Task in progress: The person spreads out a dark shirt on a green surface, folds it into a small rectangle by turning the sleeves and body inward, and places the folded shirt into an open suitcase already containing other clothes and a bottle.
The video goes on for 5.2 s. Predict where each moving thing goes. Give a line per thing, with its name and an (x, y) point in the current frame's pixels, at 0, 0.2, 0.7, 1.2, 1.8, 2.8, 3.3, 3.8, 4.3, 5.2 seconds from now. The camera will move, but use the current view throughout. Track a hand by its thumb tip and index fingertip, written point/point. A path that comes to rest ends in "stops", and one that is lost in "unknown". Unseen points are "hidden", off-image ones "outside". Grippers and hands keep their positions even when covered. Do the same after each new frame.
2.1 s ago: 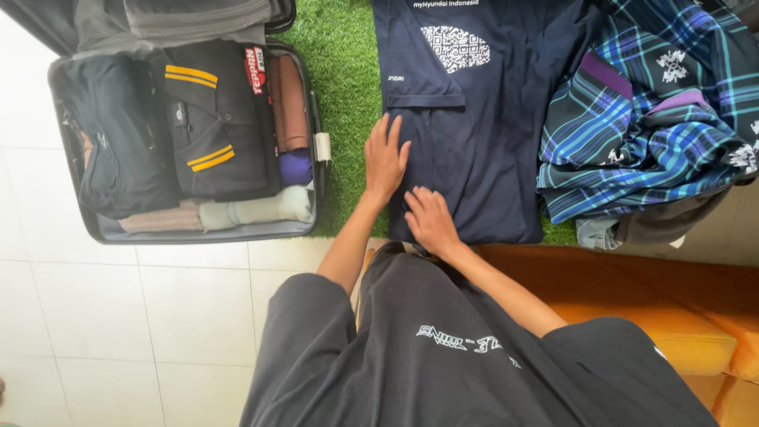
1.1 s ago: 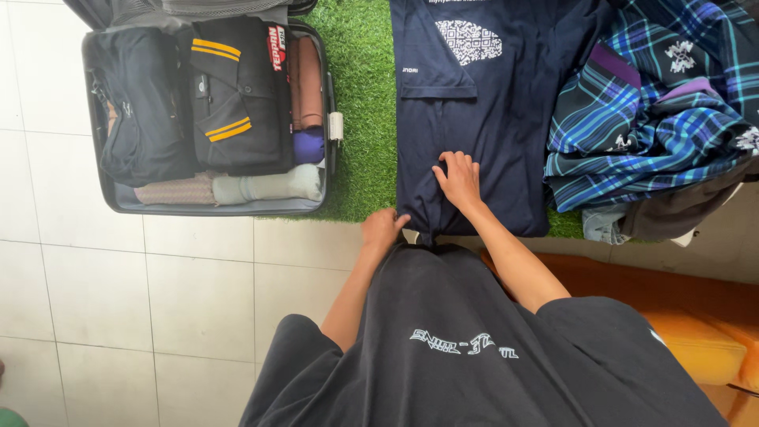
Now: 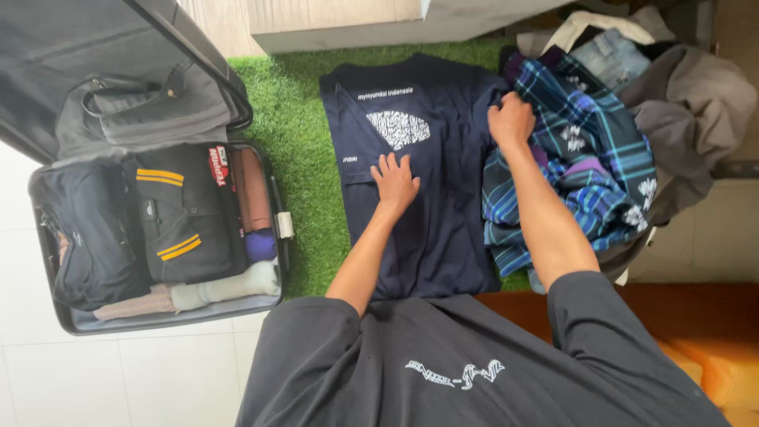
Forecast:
navy T-shirt with white QR print: (417, 178) (408, 186) (390, 186) (392, 183) (403, 184) (388, 185) (389, 184) (387, 187) (385, 176) (376, 174)
left hand: (421, 170)/(409, 147) (436, 137)/(415, 120) (363, 131)/(363, 127) (378, 126)/(363, 115) (395, 142)/(374, 113) (364, 155)/(348, 139) (424, 261)/(412, 252) (411, 264)/(399, 248) (362, 135)/(350, 124) (335, 105)/(322, 92)
right hand: (489, 105)/(505, 94) (438, 124)/(444, 121) (422, 161)/(427, 152) (439, 225)/(453, 201) (450, 238)/(462, 221) (446, 287)/(453, 275) (422, 308)/(432, 294) (432, 254)/(441, 244) (437, 84)/(436, 70) (421, 66)/(422, 57)

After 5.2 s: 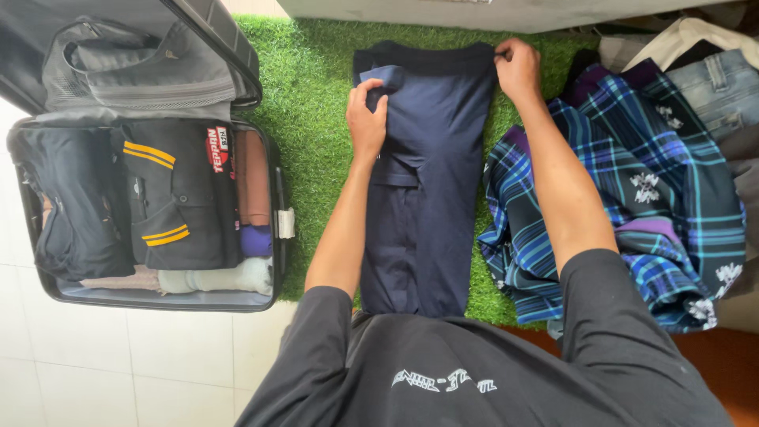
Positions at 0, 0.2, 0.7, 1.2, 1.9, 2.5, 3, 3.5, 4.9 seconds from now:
navy T-shirt with white QR print: (422, 180) (425, 183) (435, 195) (438, 191) (431, 188) (440, 185) (437, 183) (447, 186) (446, 188)
left hand: (390, 98)/(377, 81) (386, 119)/(368, 98) (435, 280)/(429, 260) (446, 278)/(437, 265) (441, 325)/(433, 304) (448, 323)/(435, 309) (439, 328)/(433, 321) (447, 324)/(444, 313) (395, 65)/(381, 57)
right hand: (500, 57)/(502, 46) (509, 73)/(522, 48) (475, 278)/(482, 272) (481, 281)/(492, 274) (464, 284)/(483, 267) (459, 329)/(476, 324) (457, 341)/(466, 331) (474, 359)/(478, 345) (520, 51)/(536, 39)

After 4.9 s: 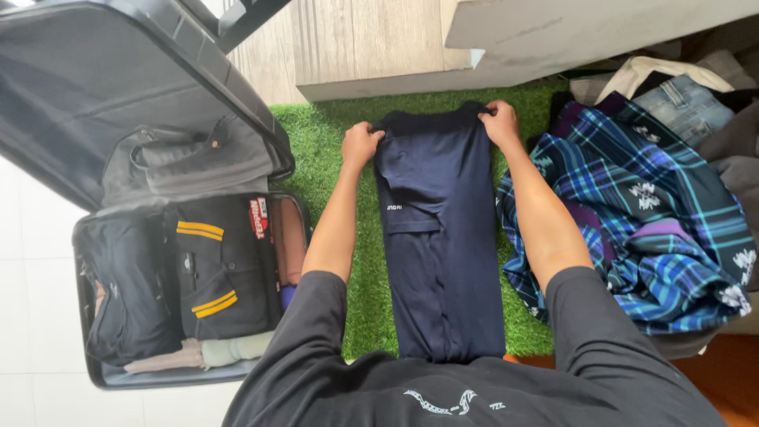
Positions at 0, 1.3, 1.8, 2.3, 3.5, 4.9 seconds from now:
navy T-shirt with white QR print: (439, 228) (427, 235) (426, 240) (428, 236) (436, 230) (416, 225)
left hand: (381, 130)/(368, 125) (406, 201)/(392, 186) (398, 213)/(391, 217) (390, 220)/(381, 222) (429, 184)/(407, 162) (350, 163)/(330, 150)
right hand: (480, 110)/(491, 100) (433, 172)/(436, 151) (403, 184)/(401, 167) (403, 174)/(405, 154) (473, 135)/(469, 127) (379, 144)/(369, 138)

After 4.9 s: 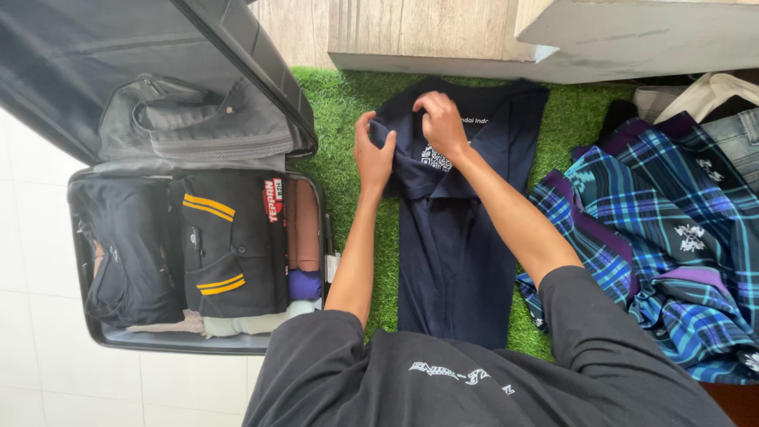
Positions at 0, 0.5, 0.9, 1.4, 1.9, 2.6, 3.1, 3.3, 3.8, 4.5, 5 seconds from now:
navy T-shirt with white QR print: (457, 206) (464, 200) (467, 199) (467, 198) (468, 197) (467, 190) (467, 199) (468, 200) (468, 198) (488, 206) (487, 213)
left hand: (395, 130)/(374, 112) (414, 104)/(402, 86) (418, 89)/(407, 84) (420, 92)/(417, 83) (421, 95)/(422, 80) (428, 97)/(415, 77) (427, 99)/(429, 77) (420, 98)/(426, 78) (424, 102)/(423, 73) (465, 145)/(462, 114) (548, 178)/(520, 142)
right hand: (428, 109)/(419, 101) (474, 111)/(477, 105) (465, 155)/(469, 151) (408, 206)/(406, 181) (485, 174)/(483, 161) (482, 138)/(494, 129) (443, 184)/(435, 172) (434, 218)/(422, 200) (440, 209)/(459, 179) (543, 196)/(561, 179) (537, 128)/(537, 124)

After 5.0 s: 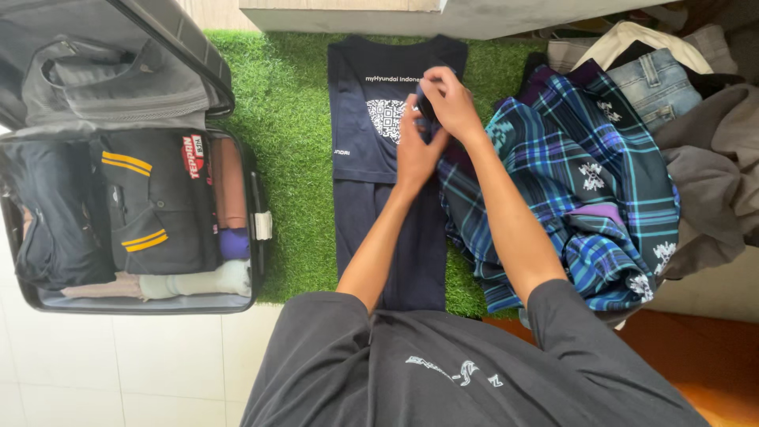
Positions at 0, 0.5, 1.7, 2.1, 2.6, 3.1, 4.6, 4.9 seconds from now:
navy T-shirt with white QR print: (391, 173) (405, 167) (396, 170) (404, 167) (398, 163) stops
blue and purple plaid garment: (569, 192) (585, 191) (595, 176) (589, 177) stops
left hand: (444, 135)/(413, 100) (439, 126)/(408, 95) (440, 129)/(422, 106) (409, 89)/(385, 77) (344, 46)/(328, 34) (384, 59)/(367, 51) (359, 88)/(329, 82) (370, 92)/(363, 70)
right hand: (432, 86)/(435, 82) (448, 182)/(461, 155) (519, 78)/(526, 72) (446, 82)/(449, 60) (467, 47)/(481, 38) (461, 56)/(463, 50) (451, 69)/(449, 52) (450, 68)/(450, 50)

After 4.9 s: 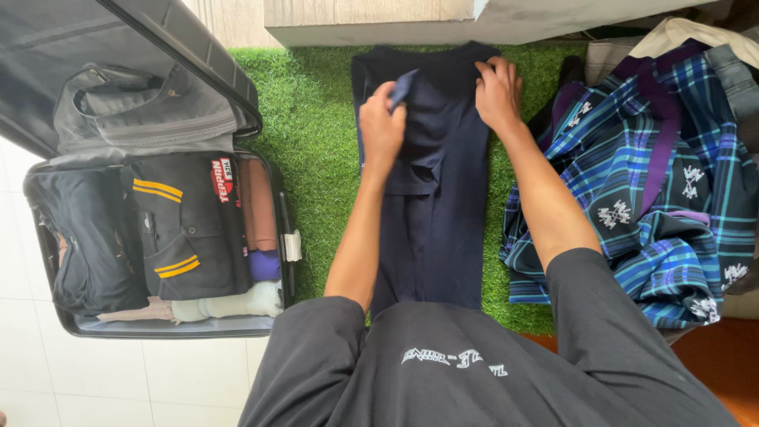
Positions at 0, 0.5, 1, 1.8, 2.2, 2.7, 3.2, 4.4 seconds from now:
navy T-shirt with white QR print: (427, 180) (426, 175) (424, 178) (424, 196) (432, 188) (430, 198) (437, 204) (439, 202)
left hand: (402, 111)/(395, 89) (430, 175)/(434, 142) (435, 179)/(426, 147) (434, 211)/(419, 175) (386, 285)/(368, 272) (392, 313)/(373, 301) (396, 336)/(378, 310) (421, 292)/(421, 269)
right hand: (480, 83)/(479, 65) (478, 81)/(480, 66) (439, 115)/(448, 81) (458, 133)/(481, 109) (471, 290)/(489, 281) (468, 321)/(475, 311) (481, 329)/(489, 310) (429, 288)/(435, 261)

